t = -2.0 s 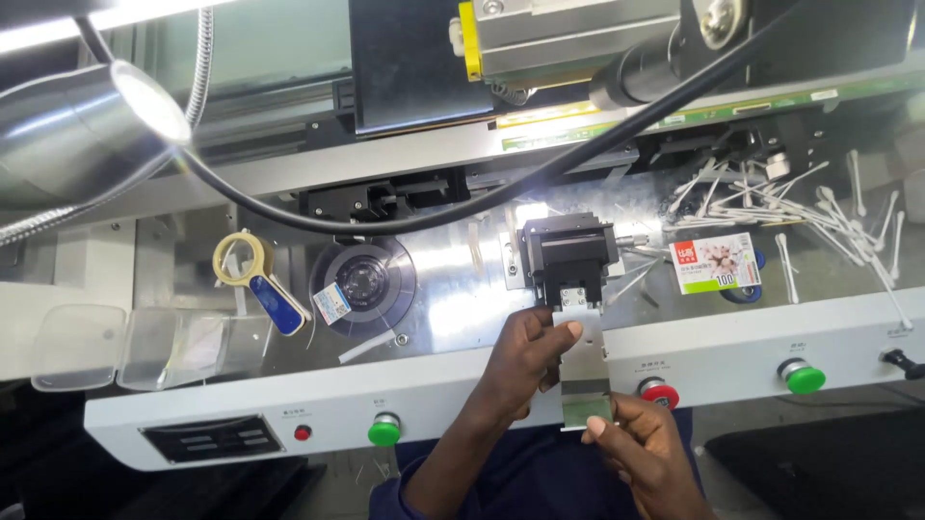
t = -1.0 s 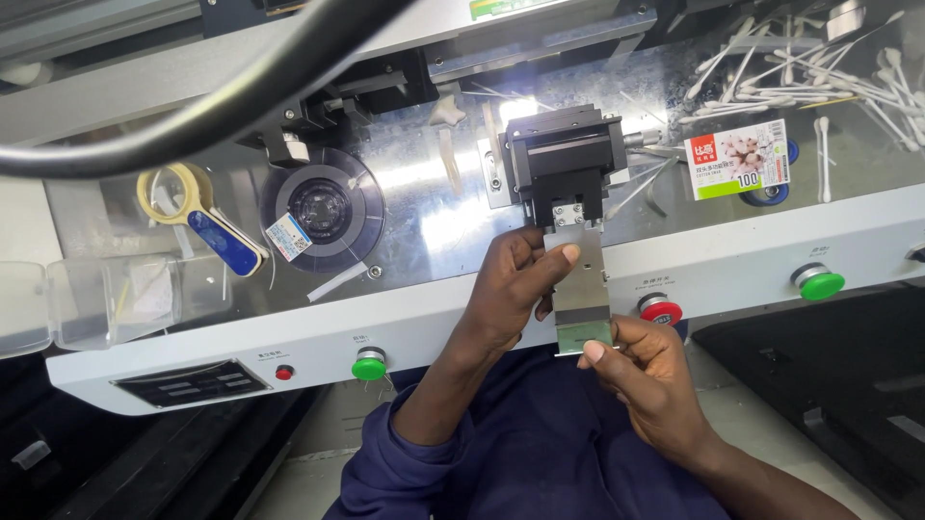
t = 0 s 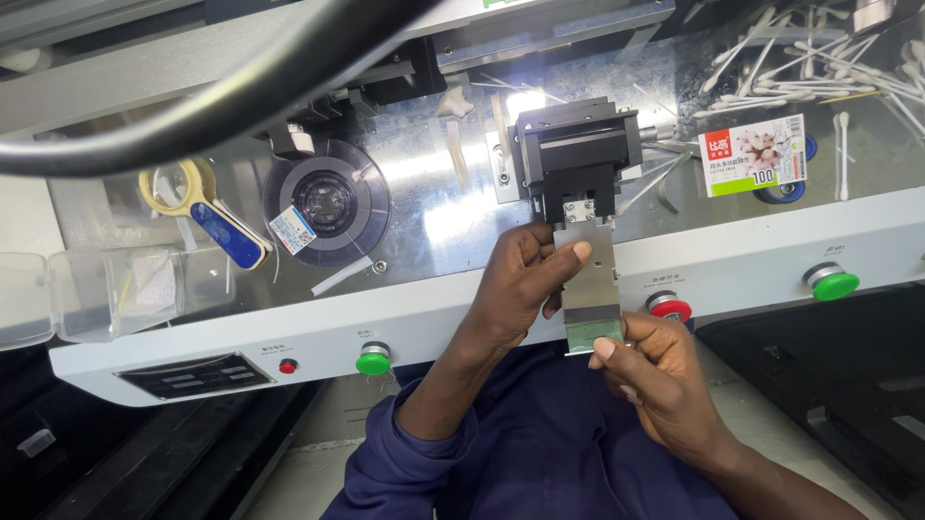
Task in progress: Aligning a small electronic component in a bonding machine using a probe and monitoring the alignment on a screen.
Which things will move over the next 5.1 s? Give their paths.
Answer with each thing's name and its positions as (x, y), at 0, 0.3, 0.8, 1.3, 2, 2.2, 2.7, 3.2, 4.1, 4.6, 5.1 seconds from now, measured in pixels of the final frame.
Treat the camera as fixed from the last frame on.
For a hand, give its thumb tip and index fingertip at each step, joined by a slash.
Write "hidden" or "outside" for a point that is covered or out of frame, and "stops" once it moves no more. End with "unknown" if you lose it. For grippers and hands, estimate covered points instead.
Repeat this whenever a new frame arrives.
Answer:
hinged silver metal holder plate: (590, 269) (590, 268) (591, 268) (590, 267) (589, 267) (589, 267) (589, 267) (589, 267) (583, 281) (582, 303) (572, 317)
green-edged flexible chip film: (593, 328) (593, 328) (594, 326) (593, 321) (592, 319) (592, 319) (592, 319) (592, 318) (587, 331) (589, 355) (580, 376)
left hand: (588, 247)/(558, 272) (588, 246)/(543, 268) (589, 246)/(546, 270) (589, 246)/(551, 271) (588, 245)/(554, 271) (588, 246)/(564, 270) (587, 246)/(552, 272) (587, 246)/(554, 271) (573, 249)/(547, 290) (540, 280)/(564, 287) (519, 353)/(537, 294)
right hand: (601, 341)/(597, 371) (600, 340)/(597, 368) (602, 336)/(595, 363) (595, 331)/(591, 359) (597, 328)/(593, 353) (597, 328)/(593, 354) (597, 330)/(591, 351) (600, 329)/(590, 348) (674, 357)/(649, 349) (626, 334)/(630, 308) (615, 319)/(593, 297)

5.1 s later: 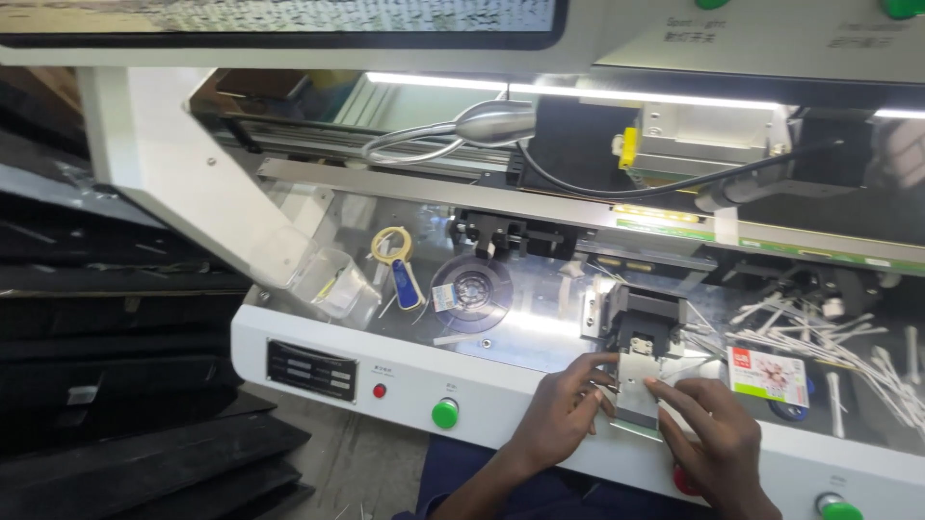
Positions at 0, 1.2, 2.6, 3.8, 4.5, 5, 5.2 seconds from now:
hinged silver metal holder plate: (637, 386) (688, 310) (689, 302) (699, 288) stops
green-edged flexible chip film: (636, 422) (693, 291) (696, 279) (707, 259) stops
left hand: (600, 391)/(621, 359) (694, 324)/(686, 307) (698, 313)/(689, 301) (711, 300)/(702, 292) stops
right hand: (663, 405)/(653, 380) (720, 296)/(704, 274) (718, 276)/(704, 272) (775, 251)/(743, 241) (748, 263)/(735, 238) stops

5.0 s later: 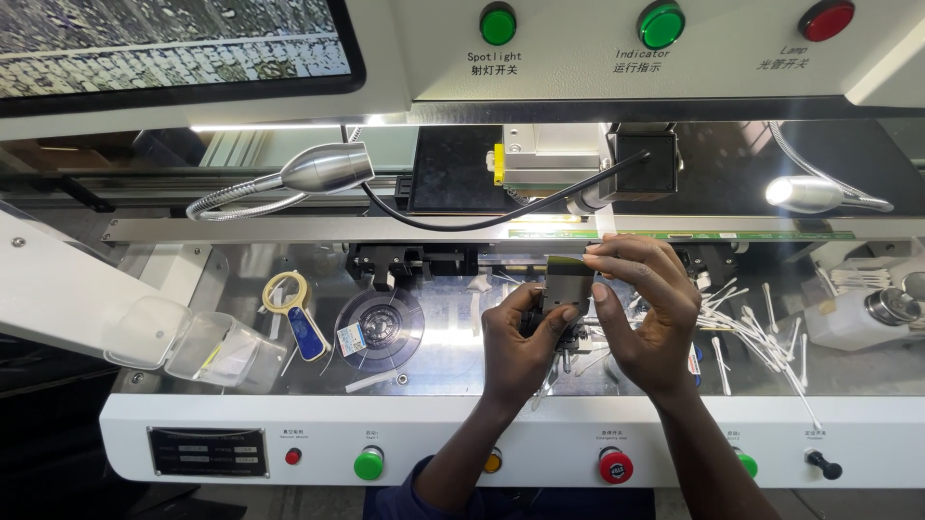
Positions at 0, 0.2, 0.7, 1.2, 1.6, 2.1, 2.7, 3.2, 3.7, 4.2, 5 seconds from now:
right hand: (597, 279)/(583, 260) (599, 274)/(585, 254) (570, 277)/(549, 243) (565, 281)/(545, 247) (561, 287)/(540, 261) (560, 288)/(540, 264) (591, 265)/(570, 249) (581, 258)/(574, 263) (581, 258)/(575, 264) (582, 258)/(576, 264) (614, 253)/(593, 250)

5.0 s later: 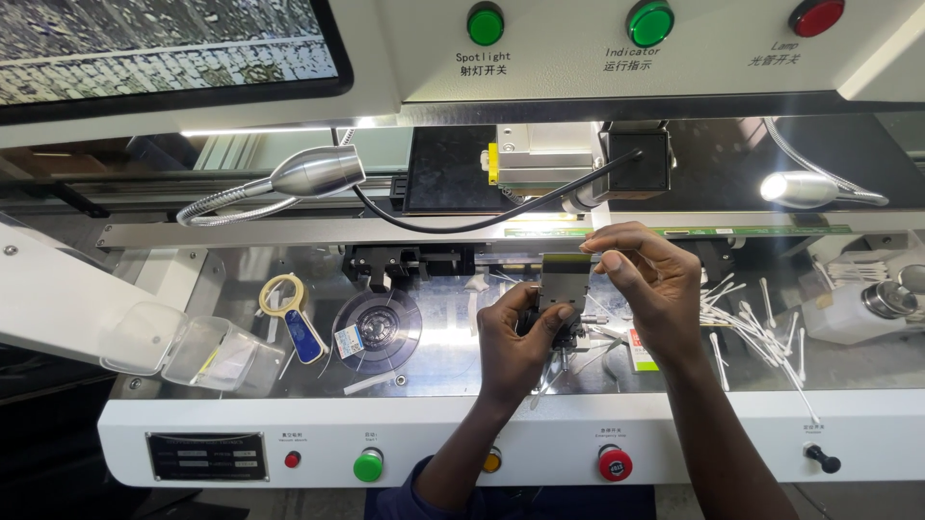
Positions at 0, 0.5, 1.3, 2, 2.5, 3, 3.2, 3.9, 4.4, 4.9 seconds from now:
green-edged flexible chip film: (567, 263) (568, 260) (566, 262) (568, 271) (568, 274) (570, 279) (569, 282) (569, 292) stops
left hand: (575, 305)/(568, 301) (577, 301)/(569, 296) (577, 304)/(570, 298) (577, 312)/(570, 303) (554, 296)/(551, 250) (558, 293)/(572, 262) (558, 292)/(571, 265) (558, 299)/(568, 281) stops
right hand: (607, 253)/(587, 251) (610, 251)/(589, 250) (585, 242)/(558, 252) (577, 273)/(576, 236) (572, 291)/(577, 261) (572, 292)/(573, 264) (572, 295)/(572, 269) (571, 301)/(572, 279) stops

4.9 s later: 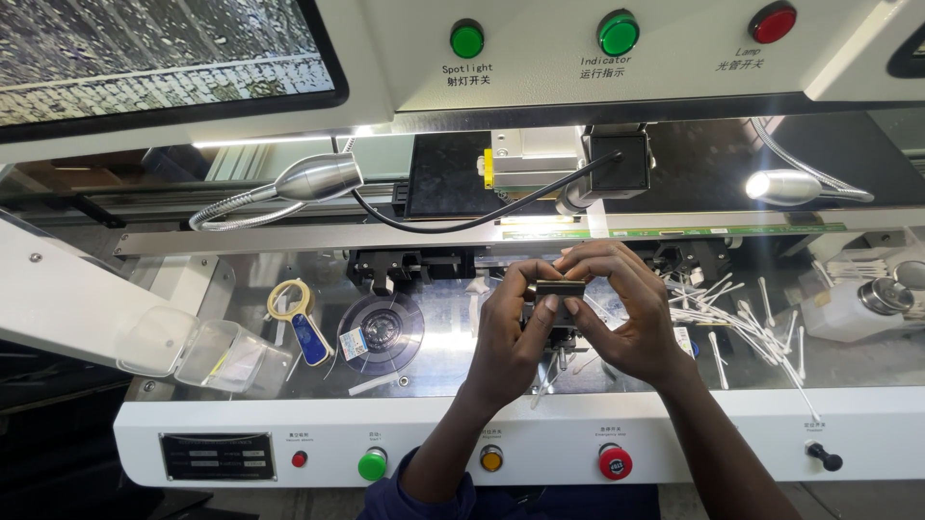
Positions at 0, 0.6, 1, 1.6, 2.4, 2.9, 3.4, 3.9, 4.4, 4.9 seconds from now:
hinged silver metal holder plate: (561, 305) (560, 306) (560, 306) (560, 330) (561, 331) (559, 327) (559, 328) (559, 328) (562, 320) (560, 315)
green-edged flexible chip film: (561, 287) (560, 284) (562, 286) (561, 313) (565, 314) (561, 310) (561, 312) (563, 312) (560, 303) (560, 297)
left hand: (552, 295)/(562, 280) (549, 295)/(556, 270) (551, 295)/(552, 269) (550, 320)/(558, 311) (547, 295)/(570, 310) (544, 294)/(565, 309) (542, 297)/(564, 311) (543, 297)/(565, 311) (550, 316)/(561, 301) (554, 313)/(559, 298)
right hand: (561, 297)/(563, 278) (565, 298)/(566, 267) (567, 298)/(571, 262) (566, 322)/(563, 301) (568, 326)/(593, 284) (563, 324)/(573, 303) (565, 325)/(569, 304) (564, 326)/(579, 300) (571, 319)/(581, 284) (570, 312)/(566, 290)

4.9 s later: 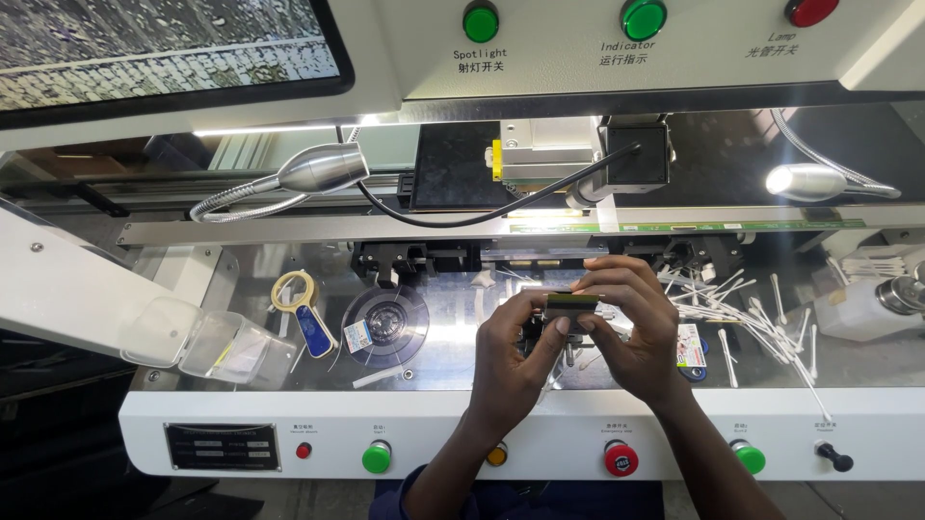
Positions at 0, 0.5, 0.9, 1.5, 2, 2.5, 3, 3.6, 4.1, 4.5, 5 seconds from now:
hinged silver metal holder plate: (571, 321) (569, 317) (568, 311) (570, 279) (564, 269) (548, 242) (547, 240) stops
green-edged flexible chip film: (571, 302) (570, 292) (570, 284) (570, 241) (564, 233) (545, 208) (543, 206) (542, 202) stops
left hand: (565, 320)/(570, 303) (568, 320)/(572, 300) (565, 311)/(568, 301) (586, 268)/(576, 286) (568, 267)/(570, 290) (539, 255)/(551, 252) (539, 236)/(528, 248) (534, 235)/(531, 246) (542, 232)/(552, 234) (543, 230)/(556, 226) (541, 232)/(549, 236)
right hand: (582, 318)/(578, 295) (580, 310)/(579, 294) (582, 298)/(573, 288) (585, 276)/(577, 295) (580, 280)/(587, 304) (565, 242)/(559, 263) (561, 235)/(560, 249) stops

